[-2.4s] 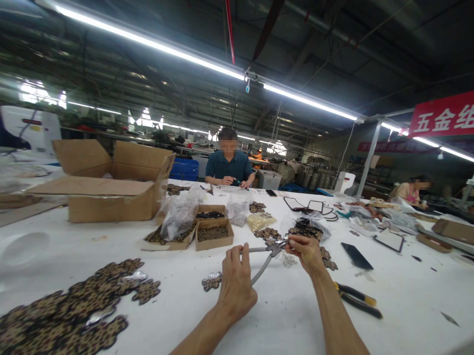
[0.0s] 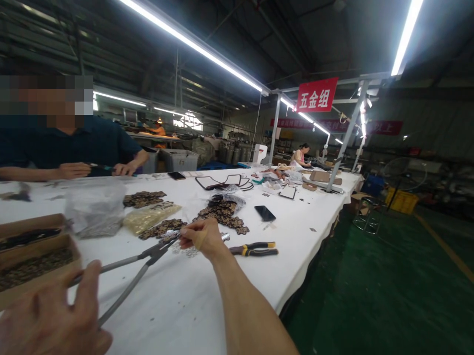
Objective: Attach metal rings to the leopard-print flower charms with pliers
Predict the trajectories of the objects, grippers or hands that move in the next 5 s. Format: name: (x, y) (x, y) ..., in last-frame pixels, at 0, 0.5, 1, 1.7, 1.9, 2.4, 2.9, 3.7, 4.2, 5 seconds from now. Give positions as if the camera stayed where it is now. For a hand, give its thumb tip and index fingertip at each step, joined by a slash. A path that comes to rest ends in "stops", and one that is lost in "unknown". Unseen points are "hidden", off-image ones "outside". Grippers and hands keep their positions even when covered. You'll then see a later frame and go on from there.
gray metal long-nose pliers: hidden hidden hidden (135, 267) (140, 266) (136, 275) (143, 278) (115, 279) (124, 275) (136, 269)
right hand: (180, 230)/(181, 232) (179, 231)/(181, 233) (179, 233)/(180, 235) (186, 173)/(193, 178) (188, 232)/(198, 236) (196, 241)/(205, 248) (170, 225)/(192, 213) unknown

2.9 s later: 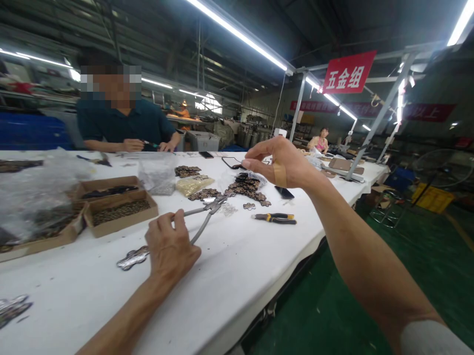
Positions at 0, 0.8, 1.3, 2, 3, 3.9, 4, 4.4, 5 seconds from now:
gray metal long-nose pliers: (204, 215) (187, 213) (191, 212) (196, 211) (196, 212) (197, 211) stops
left hand: (188, 240)/(184, 212) (170, 234)/(164, 209) unknown

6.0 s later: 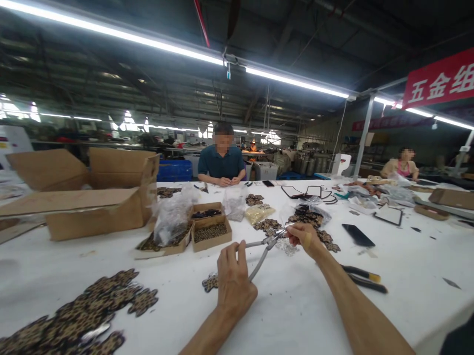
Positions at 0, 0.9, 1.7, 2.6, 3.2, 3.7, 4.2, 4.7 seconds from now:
gray metal long-nose pliers: (264, 248) (267, 255) (268, 256) (268, 254) (268, 255) (271, 255) (271, 255) (266, 251)
small metal ring: (286, 230) (287, 239) (288, 241) (289, 237) (290, 237) (292, 236) (292, 236) hidden
left hand: (241, 281)/(248, 243) (246, 287)/(253, 246) (247, 285)/(252, 251) (246, 284)/(254, 244) (246, 287)/(253, 247) (245, 288)/(254, 249) (248, 292)/(254, 253) (252, 287)/(243, 252)
right hand: (290, 229)/(287, 237) (291, 241)/(289, 237) (292, 242)/(290, 238) (296, 234)/(292, 234) (296, 235)/(293, 234) (297, 240)/(294, 234) (297, 237)/(295, 232) (253, 260)/(254, 247)

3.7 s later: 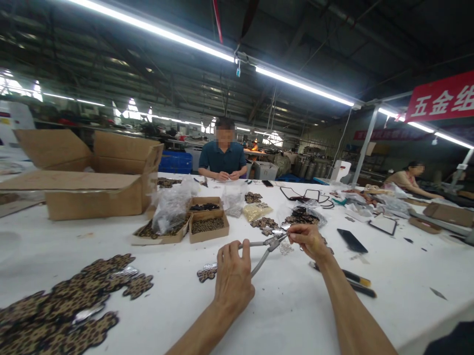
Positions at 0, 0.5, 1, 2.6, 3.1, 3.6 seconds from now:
gray metal long-nose pliers: (266, 248) (266, 249) (261, 244) (263, 249) (251, 229) (239, 209)
left hand: (239, 278)/(250, 242) (241, 283)/(249, 246) (246, 278)/(239, 243) (249, 273)/(244, 260) unknown
right hand: (292, 237)/(290, 231) (293, 233)/(291, 229) (249, 252)/(251, 240) unknown

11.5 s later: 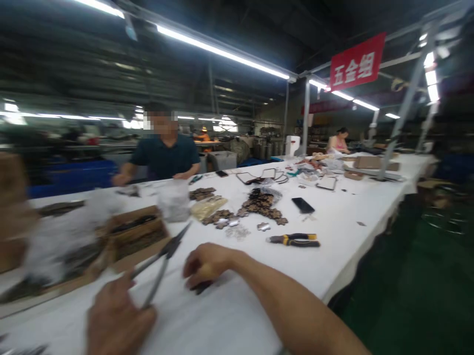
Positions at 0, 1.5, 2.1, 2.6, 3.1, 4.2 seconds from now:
gray metal long-nose pliers: (162, 259) (164, 265) (164, 265) (161, 284) stops
leopard-print flower charm: (201, 286) (199, 285) (208, 239) (213, 247) (209, 247) (209, 249)
left hand: (143, 307)/(144, 277) (143, 302)/(138, 273) (136, 315)/(133, 281) (125, 346)/(126, 293) (120, 346)/(123, 292) (120, 346)/(123, 289)
right hand: (190, 290)/(191, 282) (191, 304)/(199, 275) (195, 244)/(199, 235) (204, 246)/(210, 237) (206, 243)/(208, 235) (204, 246)/(205, 239)

